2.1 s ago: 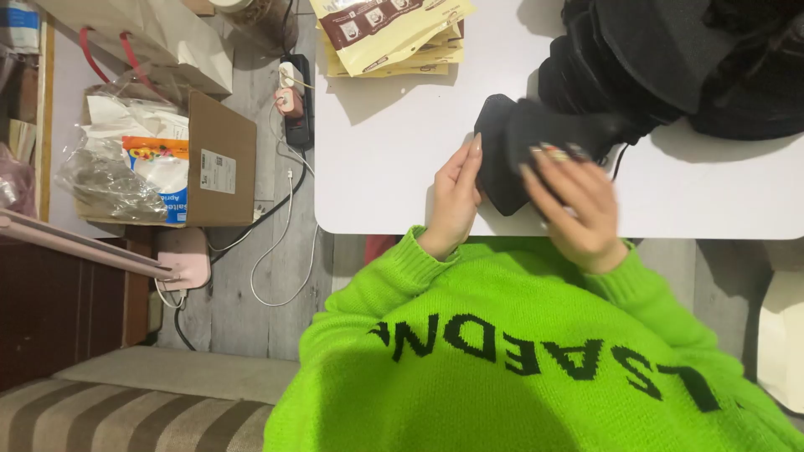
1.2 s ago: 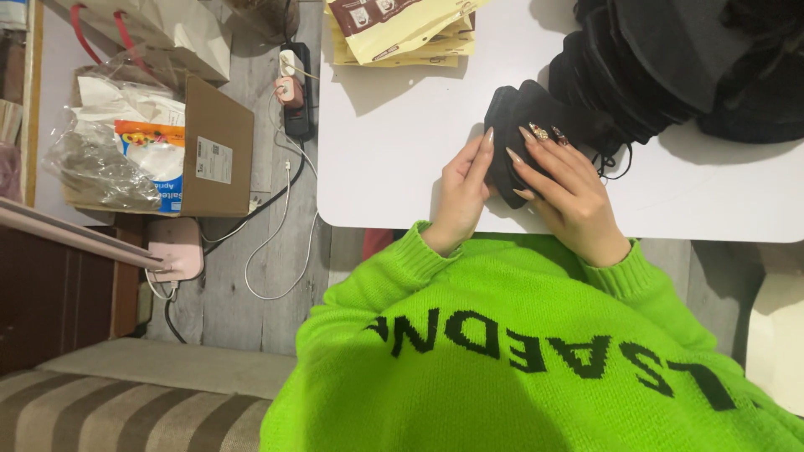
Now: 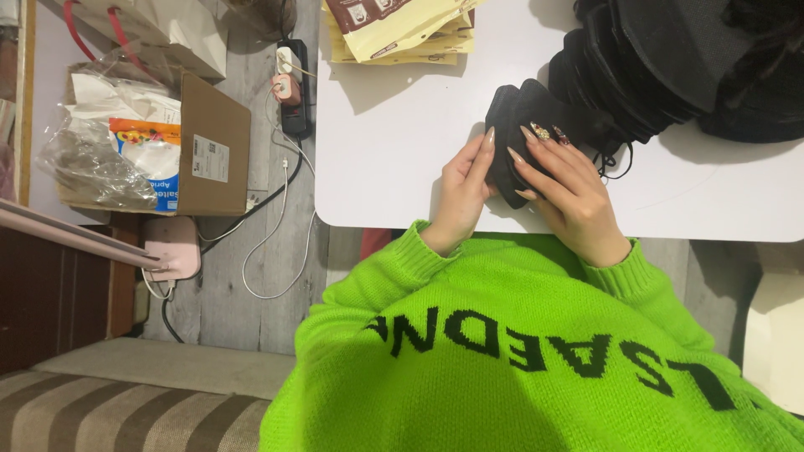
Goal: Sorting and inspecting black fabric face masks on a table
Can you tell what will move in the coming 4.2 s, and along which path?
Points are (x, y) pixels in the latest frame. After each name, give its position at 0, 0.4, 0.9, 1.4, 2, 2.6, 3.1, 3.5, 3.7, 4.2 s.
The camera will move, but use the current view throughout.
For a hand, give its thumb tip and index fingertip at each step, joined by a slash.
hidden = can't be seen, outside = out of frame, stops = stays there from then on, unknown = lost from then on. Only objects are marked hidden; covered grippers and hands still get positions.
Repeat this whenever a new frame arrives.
small stack of black face masks: (507, 146) (508, 145) (511, 143) (535, 142) (534, 149) (537, 153) (537, 152) (535, 152) (535, 151) (521, 149)
black fabric face mask: hidden hidden hidden hidden (682, 48) (681, 50) (673, 61) (735, 110) (679, 169) (539, 142)
left hand: (491, 142)/(506, 131) (492, 142)/(506, 131) (487, 145)/(497, 128) (493, 144)/(506, 130) (495, 143)/(507, 127) (500, 145)/(509, 126) (499, 143)/(509, 126) (498, 144)/(507, 124) (498, 145)/(507, 127) (478, 143)/(487, 124)
right hand: (522, 188)/(514, 163) (522, 189)/(515, 165) (516, 186)/(514, 162) (511, 200)/(503, 175) (512, 213)/(516, 182) (666, 97)/(700, 63) (654, 100)/(689, 87) (751, 142)/(765, 163) (639, 196)/(625, 207) (532, 188)/(505, 183)

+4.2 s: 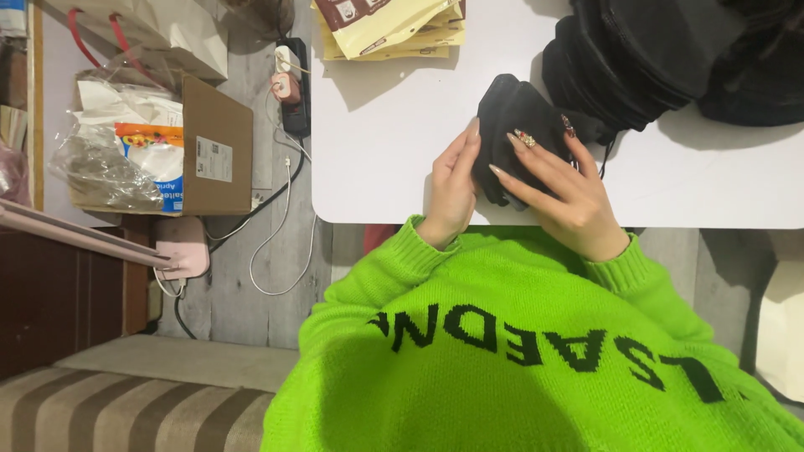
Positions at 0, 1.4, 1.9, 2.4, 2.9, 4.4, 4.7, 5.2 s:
small stack of black face masks: (513, 142) (549, 162) (528, 149) (524, 145) (524, 140) (525, 142) (519, 142) (513, 140)
black fabric face mask: hidden hidden (683, 21) (673, 29) (673, 25) (778, 77) (605, 119) (533, 133)
left hand: (471, 137)/(480, 118) (515, 184)/(540, 165) (502, 149)/(503, 129) (490, 145)/(492, 115) (473, 144)/(473, 121) (476, 144)/(477, 122) (466, 142)/(479, 118) (467, 141)/(479, 120)
right hand: (523, 181)/(495, 177) (548, 187)/(582, 151) (658, 145)/(703, 119) (667, 83)/(681, 51) (664, 78)/(675, 54) (757, 124)/(764, 129) (578, 160)/(566, 161) (531, 178)/(506, 161)

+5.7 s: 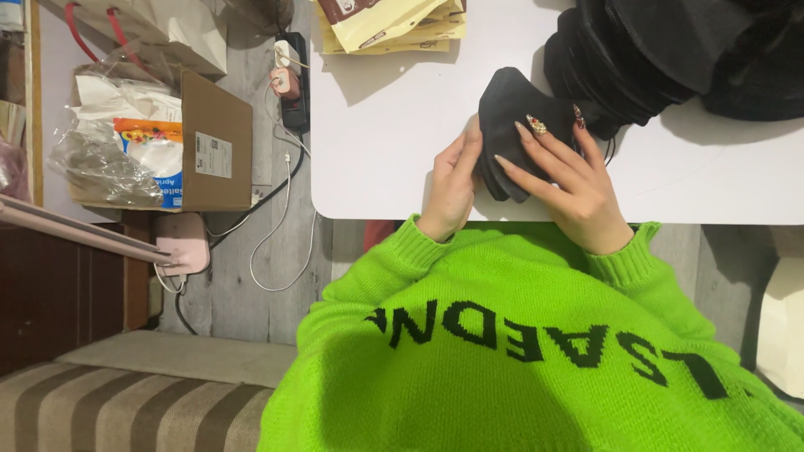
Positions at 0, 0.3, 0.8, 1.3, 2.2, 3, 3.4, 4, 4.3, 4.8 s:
small stack of black face masks: (515, 138) (516, 137) (524, 134) (524, 136) (523, 136) (523, 135) (523, 136) (532, 139) stops
black fabric face mask: hidden hidden hidden hidden hidden hidden (669, 21) (669, 21) (677, 23) (671, 44)
left hand: (473, 130)/(494, 113) (470, 133)/(490, 115) (492, 135)/(498, 108) (493, 132)/(504, 112) (491, 134)/(503, 112) (489, 135)/(502, 113) (492, 133)/(505, 113) (496, 140)/(506, 116) stops
right hand: (530, 173)/(499, 166) (526, 175)/(498, 167) (506, 210)/(500, 168) (510, 200)/(506, 168) (514, 182)/(505, 167) (513, 182)/(504, 167) (516, 183)/(510, 169) (668, 78)/(714, 27) (671, 80)/(704, 46) (677, 80)/(702, 81)

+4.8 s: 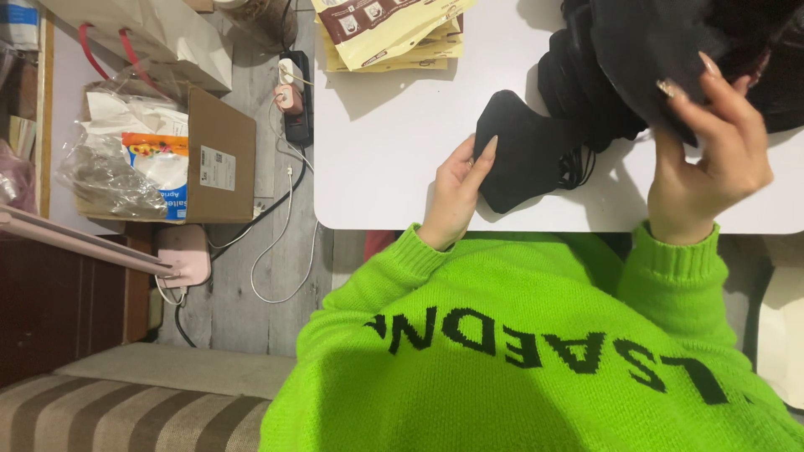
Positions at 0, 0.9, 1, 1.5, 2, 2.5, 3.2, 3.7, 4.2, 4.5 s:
small stack of black face masks: (526, 151) (507, 152) (508, 152) (516, 147) (516, 146) (518, 147) (520, 149) (519, 149) (500, 149) (493, 153)
black fabric face mask: (653, 63) (519, 135) (520, 135) (519, 139) (518, 142) hidden hidden hidden hidden hidden
black fabric face mask: hidden hidden hidden hidden hidden (649, 43) (649, 51) (704, 71) (548, 148) (538, 145)
left hand: (493, 151)/(502, 127) (464, 144)/(476, 124) (462, 148)/(473, 129) (462, 149)/(471, 131) (485, 144)/(490, 117) stops
right hand: (660, 95)/(683, 96) (515, 185)/(493, 170) (514, 187)/(492, 173) (493, 212)/(483, 183) (491, 207)/(486, 185) (625, 143)/(628, 133) (647, 90)/(662, 70) (719, 97)/(732, 99) (541, 186)/(533, 197) (541, 185)/(530, 191)

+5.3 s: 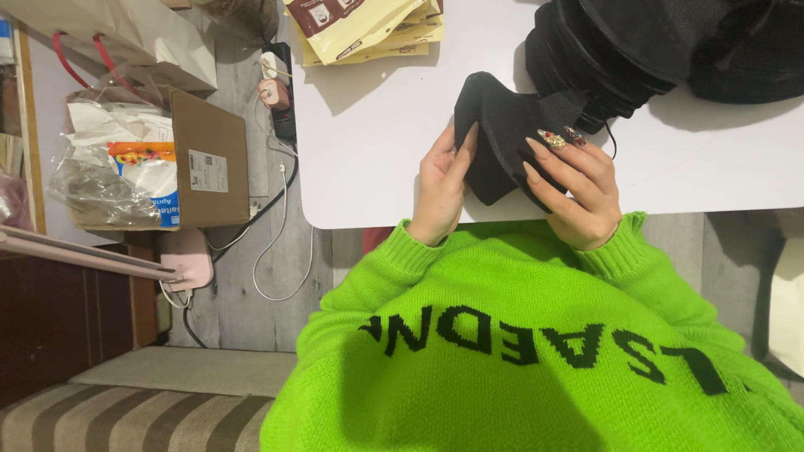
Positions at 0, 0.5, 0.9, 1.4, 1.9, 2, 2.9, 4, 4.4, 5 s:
small stack of black face masks: (484, 146) (484, 148) (491, 148) (491, 149) (503, 137) (502, 137) (504, 133) (511, 137) stops
black fabric face mask: (525, 133) (523, 130) (513, 128) (511, 128) (507, 128) (507, 128) (506, 129) hidden hidden hidden
left hand: (471, 137)/(475, 106) (471, 136)/(475, 106) (470, 134)/(477, 106) (468, 134)/(476, 110) (451, 138)/(463, 114) (450, 138)/(463, 114) (463, 136)/(470, 109) stops
right hand: (535, 178)/(518, 177) (527, 176)/(510, 172) (507, 175)/(487, 168) (507, 171)/(480, 168) (486, 189)/(470, 165) (484, 193)/(469, 165) (485, 196)/(477, 166) (647, 78)/(676, 47) (656, 77)/(670, 56) (664, 74)/(670, 81)

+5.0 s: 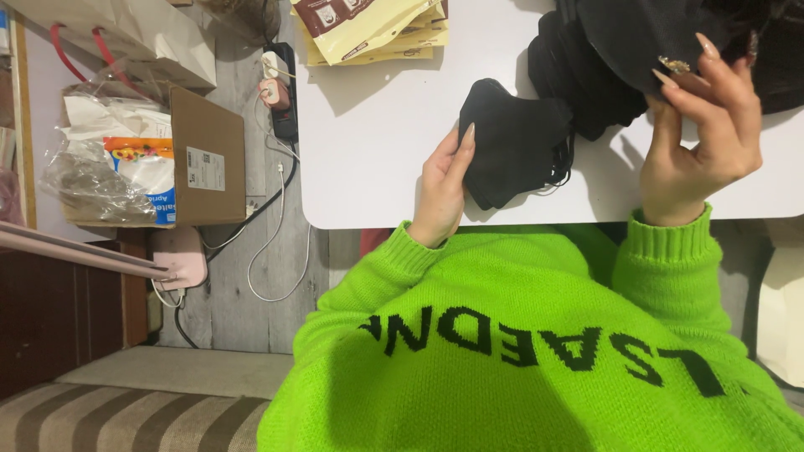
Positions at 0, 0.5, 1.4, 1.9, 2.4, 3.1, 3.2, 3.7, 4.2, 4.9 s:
small stack of black face masks: (514, 142) (513, 141) (489, 151) (502, 135) (508, 136) (513, 139) (514, 141) (535, 167) stops
black fabric face mask: (647, 40) (667, 24) (511, 120) (573, 142) (511, 132) (513, 137) (513, 139) hidden hidden hidden
left hand: (471, 138)/(474, 110) (472, 137)/(475, 110) (463, 139)/(474, 115) (460, 137)/(469, 116) (447, 141)/(458, 121) (456, 145)/(470, 125) (461, 146)/(472, 125) (509, 184)/(525, 162) (507, 180)/(534, 159) (517, 189)/(500, 131)
right hand: (664, 83)/(671, 90) (669, 65)/(679, 47) (504, 176)/(491, 166) (590, 193)/(583, 215) (496, 187)/(482, 173) (496, 196)/(472, 188) (496, 200)/(474, 191) (538, 177)/(559, 141) (543, 175)/(561, 147) (642, 144)/(682, 117)

